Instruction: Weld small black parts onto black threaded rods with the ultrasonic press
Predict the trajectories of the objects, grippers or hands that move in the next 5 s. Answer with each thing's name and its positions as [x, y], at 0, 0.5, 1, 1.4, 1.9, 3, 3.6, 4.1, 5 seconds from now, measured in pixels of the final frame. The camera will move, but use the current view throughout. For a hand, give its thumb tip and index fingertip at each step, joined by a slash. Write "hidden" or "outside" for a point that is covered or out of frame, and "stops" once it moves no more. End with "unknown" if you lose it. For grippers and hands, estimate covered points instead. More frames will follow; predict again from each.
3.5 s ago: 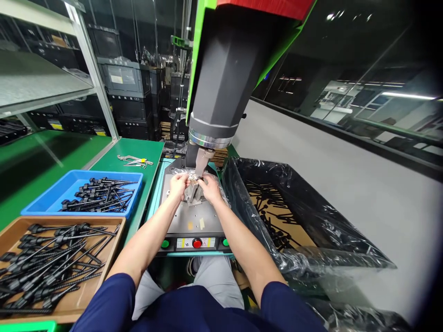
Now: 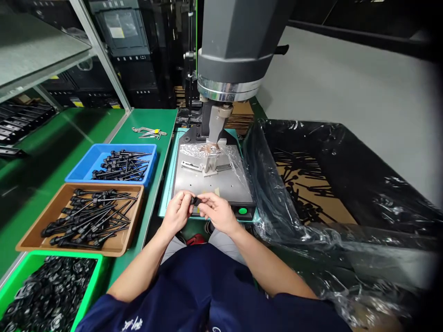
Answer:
black threaded rod: [199, 202] [204, 197] [205, 196] [206, 197] [205, 196] [211, 162] [210, 157] stops
small black cap: [194, 200] [199, 195] [201, 194] [202, 194] [201, 193] [212, 157] [213, 153] stops
left hand: [191, 195]/[194, 199] [197, 196]/[200, 193] [200, 195]/[203, 192] [201, 199]/[207, 191] [203, 195]/[202, 190] [204, 148]/[200, 148] [205, 145]/[200, 144] [203, 151]/[198, 149] [178, 209]/[170, 201]
right hand: [199, 205]/[196, 199] [204, 199]/[201, 193] [205, 196]/[203, 195] [206, 198]/[203, 193] [204, 198]/[203, 193] [212, 159]/[212, 154] [209, 147]/[211, 143] [213, 154]/[217, 146] [243, 210]/[257, 204]

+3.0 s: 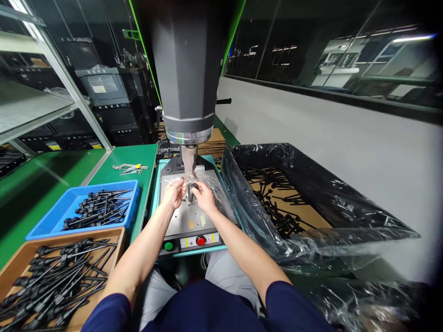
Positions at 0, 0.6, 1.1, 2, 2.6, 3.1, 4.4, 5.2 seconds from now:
black threaded rod: [192, 192] [191, 187] [192, 187] [191, 188] [191, 188] [191, 188] [190, 185] [186, 215]
small black cap: [194, 185] [194, 181] [195, 178] [193, 178] hidden hidden [193, 177] [191, 199]
left hand: [183, 180]/[180, 180] [184, 177]/[179, 176] [183, 182]/[179, 181] [165, 247]/[156, 240] [161, 241]/[152, 232] [173, 231]/[168, 221] [181, 178]/[176, 179] [188, 228]/[188, 227]
right hand: [193, 189]/[192, 183] [188, 178]/[190, 174] [193, 183]/[196, 175] [232, 236]/[243, 226] [234, 236]/[241, 226] [233, 237]/[242, 229] [190, 182]/[189, 179] [185, 200]/[186, 197]

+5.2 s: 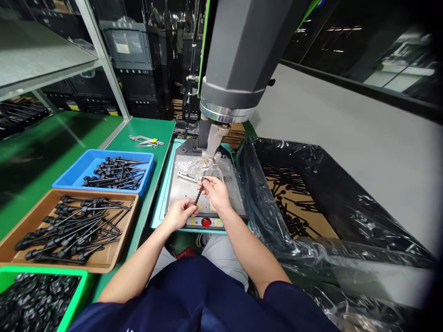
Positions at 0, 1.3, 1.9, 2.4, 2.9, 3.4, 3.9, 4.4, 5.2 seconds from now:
clear plastic film: [201, 166] [201, 166] [201, 166] [201, 166] [201, 166] [201, 166] [201, 166] [201, 166] [200, 156]
black threaded rod: hidden hidden hidden hidden hidden [189, 224] [192, 219] [207, 204] [209, 167]
small black cap: hidden hidden hidden [79, 259] [167, 210] [180, 213] [185, 210] [204, 197] [212, 160]

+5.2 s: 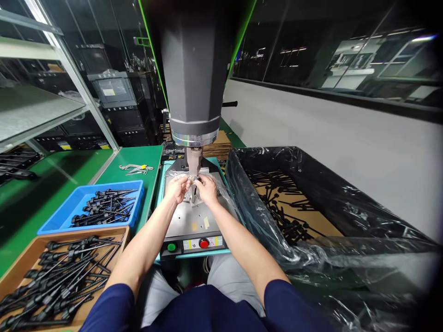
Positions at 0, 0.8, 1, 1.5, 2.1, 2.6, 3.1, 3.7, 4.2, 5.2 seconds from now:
black threaded rod: [196, 186] [193, 189] [193, 189] [193, 191] [193, 191] [193, 191] [193, 191] [193, 191] [193, 191] [192, 210]
small black cap: [199, 179] [196, 179] [195, 179] [196, 179] [196, 179] hidden hidden hidden hidden [193, 207]
left hand: [189, 176]/[184, 176] [188, 178]/[182, 179] [188, 179]/[182, 180] [182, 180]/[178, 182] [169, 247]/[160, 238] [168, 244]/[157, 234] [168, 237]/[162, 226] [165, 244]/[160, 236] [182, 187]/[180, 181] [186, 213]/[185, 206]
right hand: [196, 180]/[195, 176] [194, 177]/[195, 177] [193, 178]/[196, 176] [200, 205]/[203, 200] [237, 243]/[246, 236] [238, 245]/[244, 236] [240, 247]/[246, 239] [213, 233]/[214, 227] [201, 192]/[203, 182] [193, 213]/[191, 204]

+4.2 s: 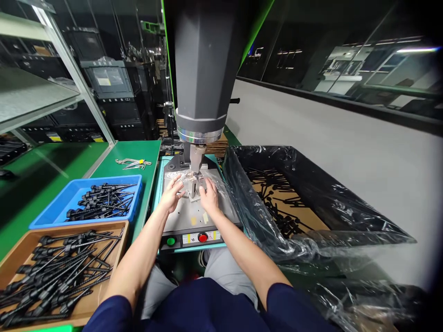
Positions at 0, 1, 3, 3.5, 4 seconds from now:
black threaded rod: [194, 186] [194, 205] hidden hidden hidden
small black cap: hidden hidden hidden [92, 287] [169, 223]
left hand: [183, 181]/[181, 176] [187, 208]/[186, 201] unknown
right hand: [201, 187]/[203, 178] [195, 207]/[193, 199] unknown

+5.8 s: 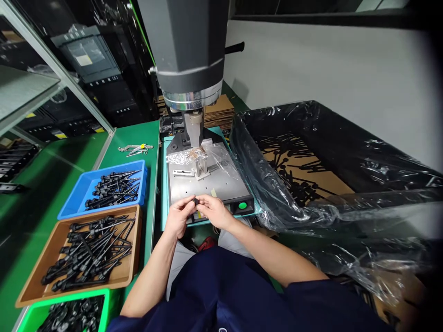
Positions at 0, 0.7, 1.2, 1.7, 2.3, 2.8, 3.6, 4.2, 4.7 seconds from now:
black threaded rod: [198, 202] [202, 169] [201, 158] [200, 161] [196, 163] stops
small black cap: [195, 200] [199, 164] [200, 149] [199, 150] [198, 151] [198, 151] hidden hidden hidden
left hand: [193, 202]/[192, 196] [192, 156]/[188, 155] [190, 154]/[184, 150] [190, 156]/[183, 152] [190, 167]/[182, 164] [176, 208]/[165, 203] [178, 215]/[167, 209] [183, 187]/[177, 182] [189, 161]/[186, 162]
right hand: [196, 206]/[192, 200] [196, 168]/[195, 162] [194, 151]/[196, 147] [196, 150]/[193, 148] [211, 172]/[209, 169] [243, 196]/[248, 188] [244, 205]/[251, 192] [244, 198]/[246, 192] [205, 170]/[205, 160]

